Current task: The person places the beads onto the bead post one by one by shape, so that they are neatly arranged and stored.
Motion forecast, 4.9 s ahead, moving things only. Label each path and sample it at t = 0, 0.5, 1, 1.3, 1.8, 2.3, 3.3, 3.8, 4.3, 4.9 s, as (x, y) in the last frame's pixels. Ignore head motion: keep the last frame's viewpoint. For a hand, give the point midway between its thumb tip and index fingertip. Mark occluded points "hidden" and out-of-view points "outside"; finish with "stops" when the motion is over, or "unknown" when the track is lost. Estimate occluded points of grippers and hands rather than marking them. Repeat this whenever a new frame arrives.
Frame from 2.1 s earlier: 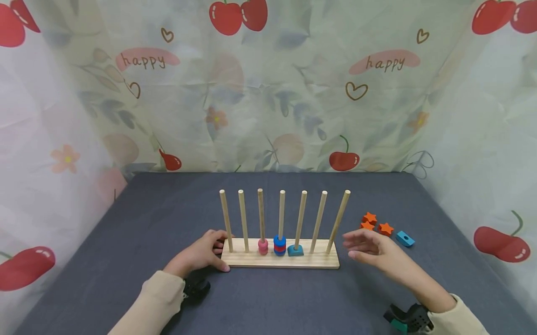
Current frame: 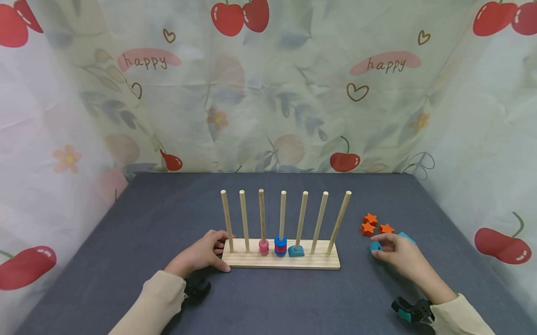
light blue semicircular bead: (376, 248) (364, 232) (361, 218) (358, 210) (341, 197) (320, 190) (304, 194) (303, 208) (300, 228) (297, 244)
right hand: (367, 244) (355, 228) (353, 214) (352, 207) (337, 196) (319, 190) (304, 193) (304, 204) (299, 224) (297, 239)

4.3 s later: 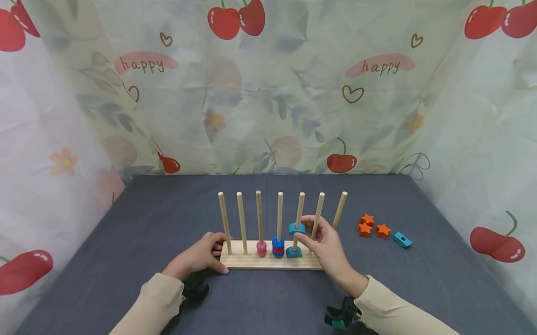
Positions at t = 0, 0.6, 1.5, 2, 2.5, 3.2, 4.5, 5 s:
light blue semicircular bead: (297, 229) (294, 245) stops
right hand: (297, 225) (294, 240) (294, 244) (294, 245) (294, 245) (295, 243) (345, 244) (382, 221)

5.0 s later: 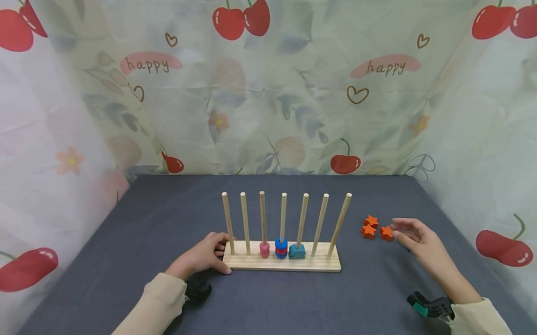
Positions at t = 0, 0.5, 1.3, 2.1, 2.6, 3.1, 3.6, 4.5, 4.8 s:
light blue semicircular bead: (407, 242) (407, 242) (405, 240) (404, 239) (401, 233) (386, 225) (370, 224) (357, 210) (344, 202)
right hand: (386, 223) (404, 226) (395, 233) (395, 234) (390, 228) (374, 219) (361, 219) (351, 206) (339, 198)

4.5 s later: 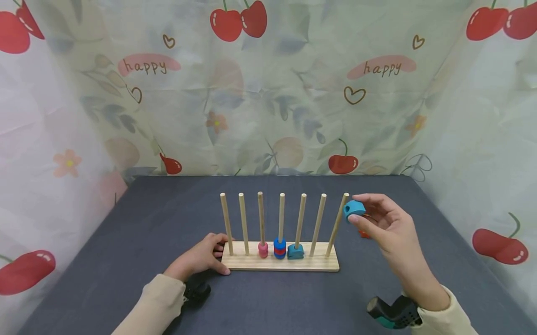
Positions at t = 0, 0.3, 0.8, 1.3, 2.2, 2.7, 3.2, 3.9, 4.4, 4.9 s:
light blue semicircular bead: (354, 209) (341, 201) (320, 192) (309, 193) (304, 195) (304, 195) (302, 202) (300, 225) (298, 237) (297, 244)
right hand: (348, 206) (337, 198) (320, 192) (308, 192) (302, 192) (303, 193) (302, 200) (300, 222) (297, 234) (296, 240)

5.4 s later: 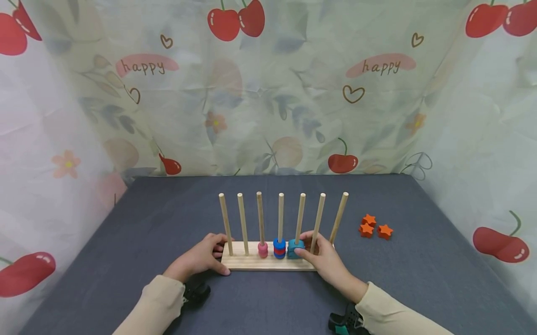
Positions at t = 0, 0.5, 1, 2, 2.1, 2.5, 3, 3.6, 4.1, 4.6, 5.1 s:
orange star bead: (385, 231) (385, 231) (385, 231) (385, 231) (385, 231) (385, 231) (385, 231) (385, 231) (380, 218) (369, 210) (367, 201)
right hand: (296, 241) (296, 242) (301, 244) (341, 244) (348, 236) (375, 217) (378, 224) (378, 225) (372, 212) (366, 206) (364, 197)

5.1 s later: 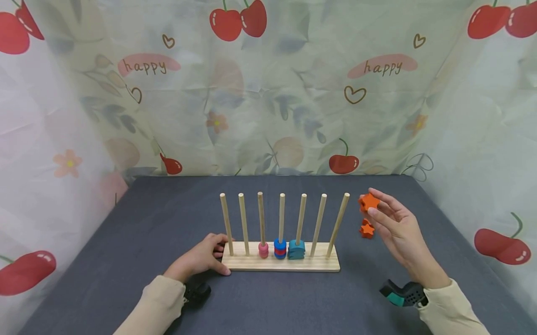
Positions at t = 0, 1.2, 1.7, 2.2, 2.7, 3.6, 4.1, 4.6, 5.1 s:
orange star bead: (368, 202) (343, 179) (328, 188) (326, 194) (322, 208) (317, 233) (314, 244) (313, 250) (313, 251)
right hand: (365, 198) (343, 178) (326, 186) (323, 192) (321, 206) (315, 231) (312, 242) (313, 247) (313, 250)

